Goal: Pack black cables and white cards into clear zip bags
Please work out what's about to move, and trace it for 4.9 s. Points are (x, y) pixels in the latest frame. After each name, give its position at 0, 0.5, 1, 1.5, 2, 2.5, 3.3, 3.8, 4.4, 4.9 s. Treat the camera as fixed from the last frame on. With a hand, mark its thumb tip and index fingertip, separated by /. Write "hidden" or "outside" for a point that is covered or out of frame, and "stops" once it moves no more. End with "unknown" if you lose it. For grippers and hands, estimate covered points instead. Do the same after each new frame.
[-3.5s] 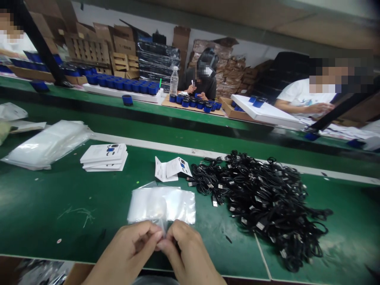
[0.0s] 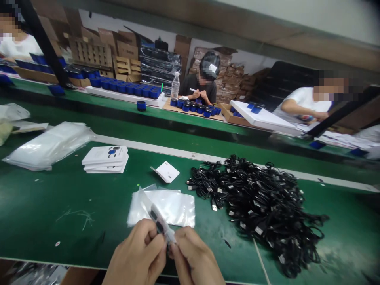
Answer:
clear zip bag: (156, 215) (149, 216) (145, 216) (143, 218) (150, 217) (159, 231) (161, 248) (166, 250) stops
white printed card: (159, 219) (144, 218) (142, 217) (141, 220) (149, 214) (156, 229) (160, 254) (165, 257) (165, 266) (166, 257)
coiled black cable: hidden hidden (238, 186) (177, 245) (174, 233) (166, 234) (159, 247) (162, 252) (165, 256) (163, 251)
right hand: (174, 244)/(166, 258) (174, 226)/(167, 223) (236, 178)/(232, 177) (191, 234)/(191, 234) (178, 226)/(179, 224) (169, 235)/(172, 240) (179, 229)/(181, 239) (182, 228)/(182, 241) (165, 240)/(162, 242) (179, 234)/(178, 248)

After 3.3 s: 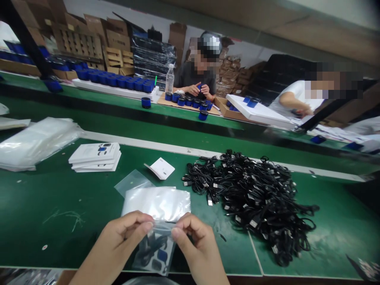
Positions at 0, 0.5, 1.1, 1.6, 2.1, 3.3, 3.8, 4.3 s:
clear zip bag: (154, 248) (159, 250) (160, 250) (160, 250) (160, 259) hidden hidden hidden
white printed card: (154, 254) (159, 257) (159, 266) (160, 257) (160, 266) hidden hidden hidden
coiled black cable: (152, 247) (156, 252) (159, 255) (156, 251) (157, 259) hidden hidden hidden
clear zip bag: (134, 187) (134, 187) (134, 187) (134, 187) (134, 187) (136, 189) (136, 208) (140, 211)
left hand: (152, 222)/(152, 227) (152, 225)/(148, 239) (160, 236)/(167, 239) (155, 229)/(153, 244) (159, 239)/(155, 255) unknown
right hand: (173, 227)/(175, 237) (177, 227)/(176, 239) (159, 240)/(157, 241) (173, 232)/(172, 246) (167, 237)/(168, 254) (146, 207)/(141, 208) (146, 223)/(154, 211) (142, 240)/(157, 225)

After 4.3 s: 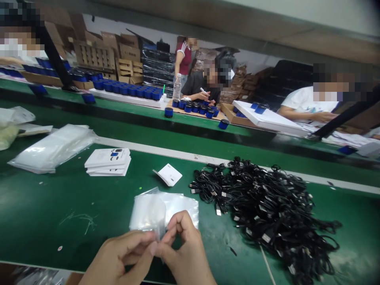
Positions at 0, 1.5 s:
right hand: (152, 247)/(166, 232) (174, 226)/(172, 245)

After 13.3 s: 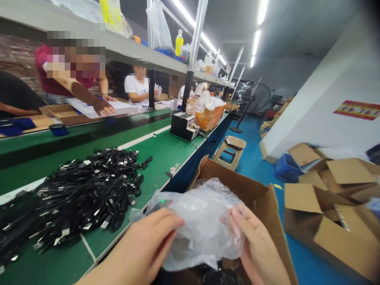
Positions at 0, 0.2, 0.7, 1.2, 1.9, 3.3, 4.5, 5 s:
large translucent plastic bag: (196, 228) (196, 252) outside outside outside outside (178, 281) (180, 277)
small bundle of clear plastic bags: hidden hidden hidden hidden hidden hidden (145, 187) (54, 104)
left hand: (168, 238)/(179, 230) (174, 233)/(184, 227) (178, 253)/(176, 255) outside outside (198, 251)/(196, 261) (128, 170)/(136, 168) (52, 91)/(59, 95)
right hand: (233, 211)/(231, 215) (233, 230)/(236, 247) (245, 273)/outside (242, 267)/outside (250, 284)/outside unknown

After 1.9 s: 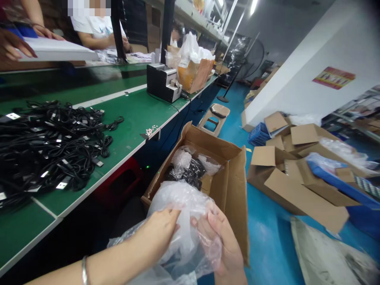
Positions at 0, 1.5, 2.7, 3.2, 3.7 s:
large translucent plastic bag: (175, 237) (151, 227) (148, 220) (149, 217) (150, 215)
small bundle of clear plastic bags: hidden hidden (97, 140) outside hidden
left hand: (176, 226)/(180, 225) (166, 196)/(164, 204) (62, 115)/(78, 114) outside unknown

